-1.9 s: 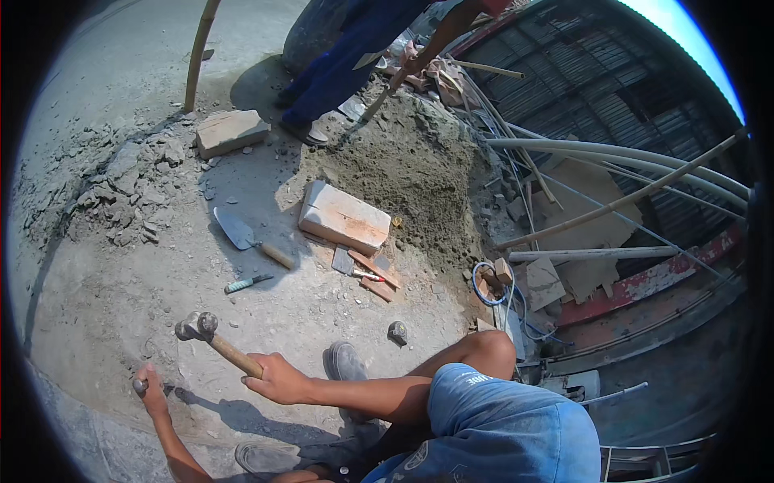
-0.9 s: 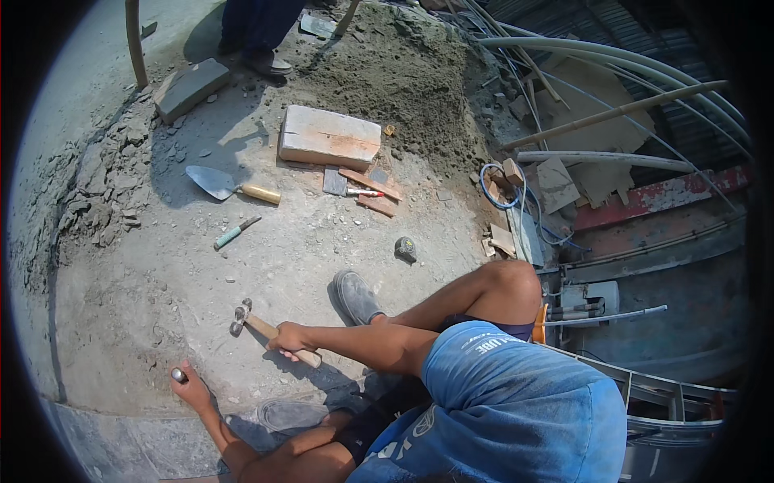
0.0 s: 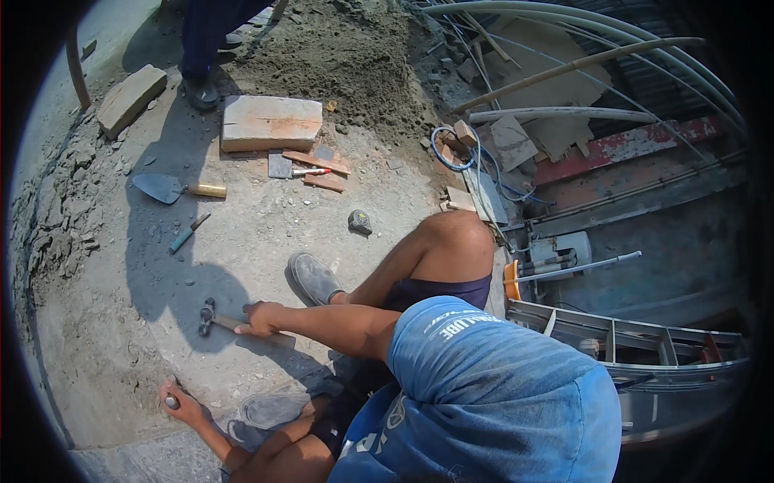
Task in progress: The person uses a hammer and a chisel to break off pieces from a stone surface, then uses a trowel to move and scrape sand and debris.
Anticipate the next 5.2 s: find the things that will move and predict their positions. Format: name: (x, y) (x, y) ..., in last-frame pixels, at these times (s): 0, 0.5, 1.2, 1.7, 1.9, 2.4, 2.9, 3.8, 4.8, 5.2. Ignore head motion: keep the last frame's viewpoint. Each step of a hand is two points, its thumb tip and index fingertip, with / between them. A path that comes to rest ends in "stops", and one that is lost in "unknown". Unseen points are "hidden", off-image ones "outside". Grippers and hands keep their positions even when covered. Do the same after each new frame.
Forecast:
ball-peen hammer with wooden handle: (235, 326) (243, 326) (246, 313) (247, 312) (248, 310) (241, 296) (215, 287) (77, 208) (142, 264) (165, 306)
steel chisel: (171, 400) (169, 401) (175, 375) (151, 333) (132, 361) (138, 347) (120, 348) (123, 338) (130, 333) (129, 336)
left hand: (164, 380)/(174, 389) (163, 381)/(162, 378) (179, 352)/(178, 368) (161, 313)/(155, 329) (144, 332)/(141, 347) (129, 324)/(137, 340) (112, 322)/(120, 340) (114, 316)/(122, 332) (121, 310)/(129, 323) (121, 308)/(127, 323)
right hand: (240, 328)/(248, 307) (456, 153)/(466, 168) (243, 324)/(242, 301) (243, 328)/(240, 327) (246, 326)/(243, 324) (241, 318)/(236, 311) (221, 321)/(209, 304) (81, 244)/(93, 231) (150, 313)/(161, 308) (171, 347)/(176, 342)

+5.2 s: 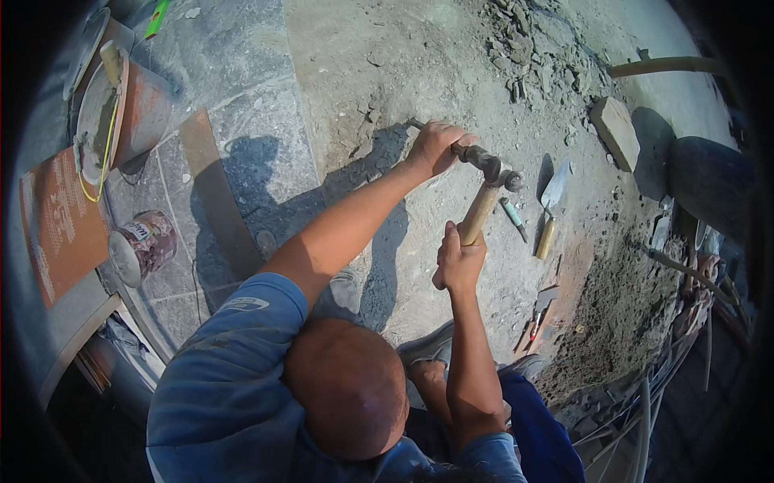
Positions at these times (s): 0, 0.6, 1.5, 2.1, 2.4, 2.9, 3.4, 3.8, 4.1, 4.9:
ball-peen hammer with wooden handle: (479, 213) (477, 215) (475, 222) (510, 267) (529, 267) (642, 336) (641, 326) (672, 304) (520, 212) (646, 312)
steel chisel: (439, 140) (435, 140) (436, 147) (382, 80) (448, 133) (474, 136) stops
small gray concrete chunk: hidden hidden (397, 110) (371, 51) (376, 45) stops
left hand: (475, 141)/(455, 143) (470, 142)/(450, 144) (471, 153)/(450, 153) (394, 85)/(398, 87) (468, 146)/(457, 140) (495, 143)/(483, 140) (493, 147)/(488, 144) (491, 147)/(483, 144) stops
right hand: (446, 223)/(451, 231) (449, 232)/(454, 241) (446, 236)/(449, 249) (476, 276)/(477, 286) (493, 271)/(493, 280) (640, 312)/(615, 293) (655, 300)/(626, 295) (643, 259)/(625, 273) (493, 221)/(493, 232) (644, 273)/(621, 284)

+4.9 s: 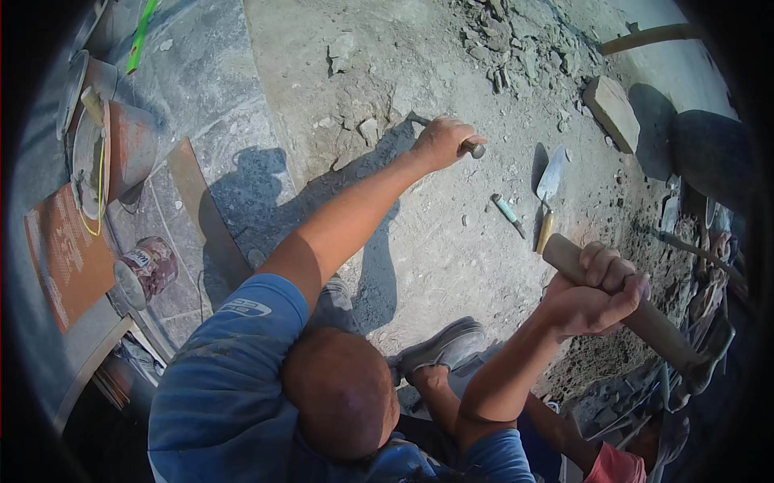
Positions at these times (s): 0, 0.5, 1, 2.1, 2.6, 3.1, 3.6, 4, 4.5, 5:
ball-peen hammer with wooden handle: (643, 319) (558, 259) (678, 370) (508, 267) (500, 271) (493, 266) (485, 260) (604, 325) (612, 304) (542, 245)
steel chisel: (450, 138) (447, 141) (435, 135) (388, 208) (364, 37) (364, 38) (363, 200) (359, 186) (349, 183) (348, 184)
left hand: (472, 142)/(461, 140) (467, 148)/(463, 148) (466, 136)/(447, 137) (424, 211)/(400, 211) (391, 53)/(367, 71) (385, 44)/(361, 62) (381, 201)/(376, 198) (379, 185)/(367, 185) (369, 177)/(358, 180) (366, 179)/(358, 180)
right hand: (641, 274)/(615, 287) (513, 230)/(507, 242) (678, 323)/(658, 333) (473, 276)/(473, 286) (461, 286)/(464, 292) unknown

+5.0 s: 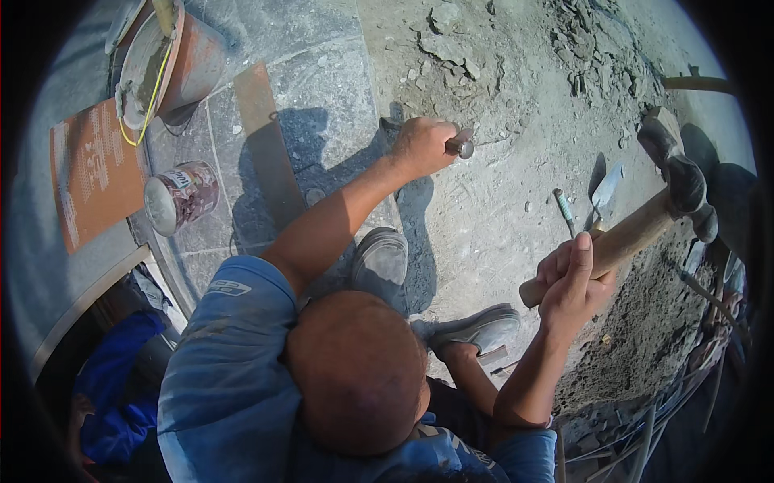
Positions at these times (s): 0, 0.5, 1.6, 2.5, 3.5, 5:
ball-peen hammer with wooden handle: (634, 232) (539, 216) (492, 211) (696, 314) (699, 313) (512, 215)
steel chisel: (439, 141) (435, 139) (445, 139) (435, 134) (429, 133) (419, 140)
left hand: (458, 141)/(450, 140) (462, 138)/(450, 139) (476, 140)/(459, 142) (465, 132)/(445, 136) (460, 128)/(437, 135) (446, 129)/(423, 138)
right hand: (590, 241)/(580, 249) (507, 238)/(511, 250) (505, 239)/(505, 252) (726, 337)/(699, 347) (717, 283)/(696, 298) (481, 240)/(487, 247)

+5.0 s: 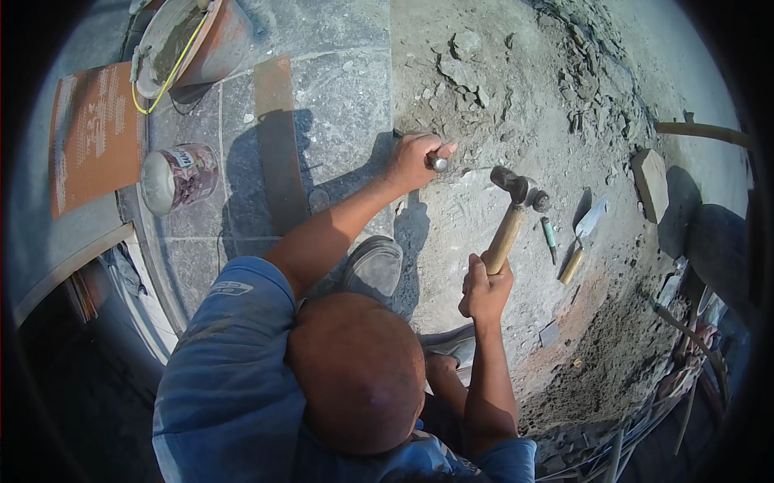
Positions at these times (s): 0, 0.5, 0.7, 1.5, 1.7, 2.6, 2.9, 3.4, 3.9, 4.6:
ball-peen hammer with wooden handle: (505, 235) (578, 261) (572, 257) (642, 269) (657, 312) (513, 202) (666, 282) (676, 280) (596, 209) (532, 198)
steel chisel: (427, 157) (392, 144) (364, 154) (460, 148) (457, 148) (452, 131) (447, 127) (448, 138) (440, 142) (445, 129)
left hand: (454, 150)/(431, 156) (408, 122)/(402, 144) (396, 133)/(389, 152) (479, 144)/(461, 145) (476, 143)/(461, 144) (473, 132)/(463, 133) (472, 128)/(458, 128) (475, 134)/(457, 137) (467, 140)/(452, 142) (472, 125)/(458, 125)
right hand: (475, 256)/(480, 263) (534, 264)/(536, 270) (528, 262)/(529, 270) (618, 257)/(605, 255) (678, 301)/(663, 283) (492, 217)/(493, 230) (700, 293)/(677, 291) (717, 278)/(696, 282) (554, 211)/(552, 224) (501, 212)/(502, 226)

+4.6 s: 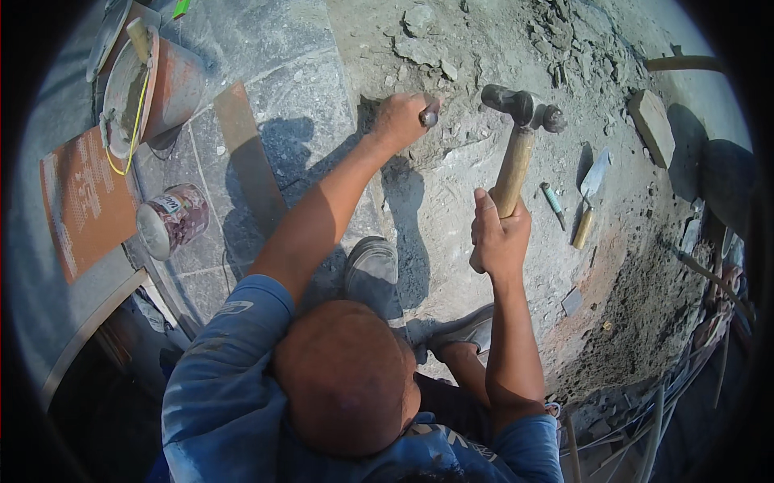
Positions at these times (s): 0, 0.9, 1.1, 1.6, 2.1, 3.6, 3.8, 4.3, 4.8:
ball-peen hammer with wooden handle: (514, 169) (526, 202) (523, 200) (594, 195) (642, 231) (637, 234) (475, 181) (535, 207) (650, 259)
steel chisel: (411, 114) (431, 134) (423, 134) (423, 116) (418, 111) (404, 115) (407, 118) (411, 117) (413, 122)
left hand: (438, 103)/(424, 107) (457, 127)/(439, 131) (451, 127)/(435, 130) (459, 114)/(443, 112) (448, 110)/(433, 111) (439, 109)/(417, 114) (442, 116)/(422, 121) stops
right hand: (481, 192)/(486, 207) (487, 220)/(488, 232) (491, 219)/(493, 232) (551, 202)/(549, 211) (621, 209)/(604, 212) (640, 211)/(623, 226) (477, 209)/(477, 227) (498, 215)/(493, 229) (666, 233)/(651, 249)

